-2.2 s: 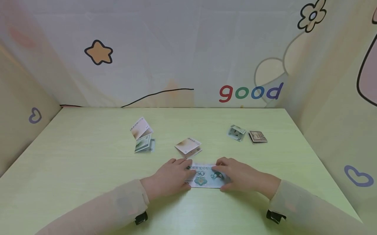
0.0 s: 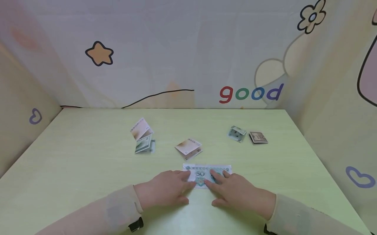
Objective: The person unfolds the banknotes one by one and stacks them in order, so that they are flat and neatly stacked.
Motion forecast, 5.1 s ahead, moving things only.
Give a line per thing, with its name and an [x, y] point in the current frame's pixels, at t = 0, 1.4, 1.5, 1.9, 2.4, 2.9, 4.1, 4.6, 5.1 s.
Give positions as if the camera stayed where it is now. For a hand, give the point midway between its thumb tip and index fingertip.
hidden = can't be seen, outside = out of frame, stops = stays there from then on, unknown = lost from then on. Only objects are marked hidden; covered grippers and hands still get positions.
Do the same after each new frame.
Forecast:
pink 20 banknote: [189, 148] [191, 148] [191, 148] [183, 148] [183, 139] [189, 146] [201, 156] [204, 162] [206, 165]
left hand: [194, 188] [189, 150] [187, 148] [179, 136] [170, 130] [173, 138] [180, 149] [184, 154] [189, 156]
right hand: [209, 187] [209, 188] [209, 188] [209, 187] [208, 187] [206, 185] [222, 158] [225, 160] [227, 162]

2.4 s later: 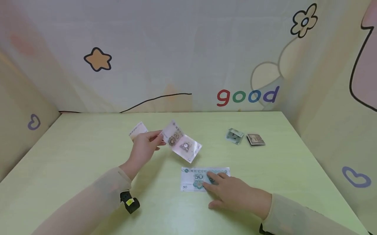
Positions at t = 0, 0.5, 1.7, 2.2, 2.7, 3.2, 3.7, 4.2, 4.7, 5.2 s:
pink 20 banknote: [181, 142] [187, 148] [199, 158] [202, 164] [204, 167] [207, 170] [208, 174] [208, 176] [207, 177] [206, 179]
left hand: [168, 133] [171, 141] [179, 152] [182, 157] [188, 159] [194, 176] [192, 177] [191, 181] [190, 183] [188, 184]
right hand: [206, 189] [205, 187] [220, 161] [223, 162] [225, 164] [227, 167] [227, 169] [228, 170] [227, 171] [225, 173]

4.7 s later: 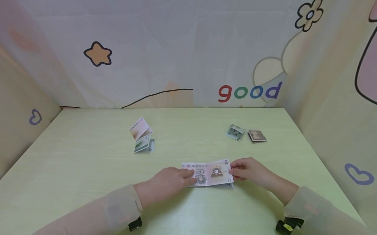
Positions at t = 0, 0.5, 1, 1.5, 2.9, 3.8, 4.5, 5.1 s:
left hand: [190, 179] [188, 180] [190, 181] [190, 181] [159, 135] [152, 127] [149, 125] [135, 118]
right hand: [227, 168] [226, 170] [225, 167] [213, 185] [208, 187] stops

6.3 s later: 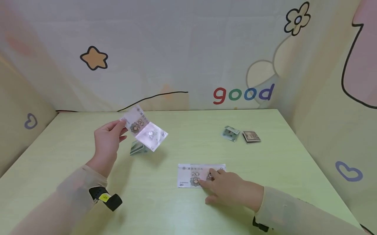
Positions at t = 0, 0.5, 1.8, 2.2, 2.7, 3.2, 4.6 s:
pink 20 banknote: [144, 128] [168, 148] [187, 160] [193, 157] [196, 162] [199, 168] [203, 175]
left hand: [132, 120] [154, 138] [173, 151] [175, 156] [175, 157] [178, 160] [187, 178]
right hand: [202, 187] [203, 186] [208, 164] [215, 160] [219, 162] [222, 165] [223, 169]

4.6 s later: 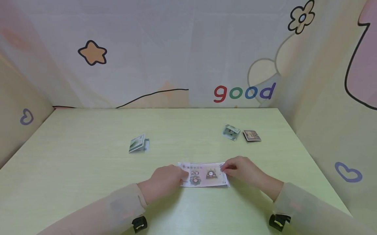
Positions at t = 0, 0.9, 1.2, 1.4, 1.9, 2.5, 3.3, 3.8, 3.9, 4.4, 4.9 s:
left hand: [187, 177] [187, 176] [198, 185] [199, 188] [199, 189] [199, 191] [201, 193] unknown
right hand: [222, 169] [221, 177] [222, 178] [221, 177] [220, 174] [227, 152] [237, 138] [235, 132] [234, 132] [235, 129] [238, 124]

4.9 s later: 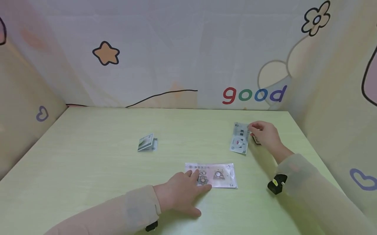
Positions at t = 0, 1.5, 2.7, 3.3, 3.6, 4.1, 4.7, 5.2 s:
pale green 2 banknote: [240, 138] [227, 165] [212, 162] [213, 163] [213, 166] [213, 171] [212, 176] [212, 177]
left hand: [208, 195] [207, 153] [195, 148] [193, 157] [193, 159] [192, 163] [192, 169] [194, 170]
right hand: [246, 126] [226, 140] [225, 159] [230, 155] [230, 158] [228, 163] [226, 168] [226, 170]

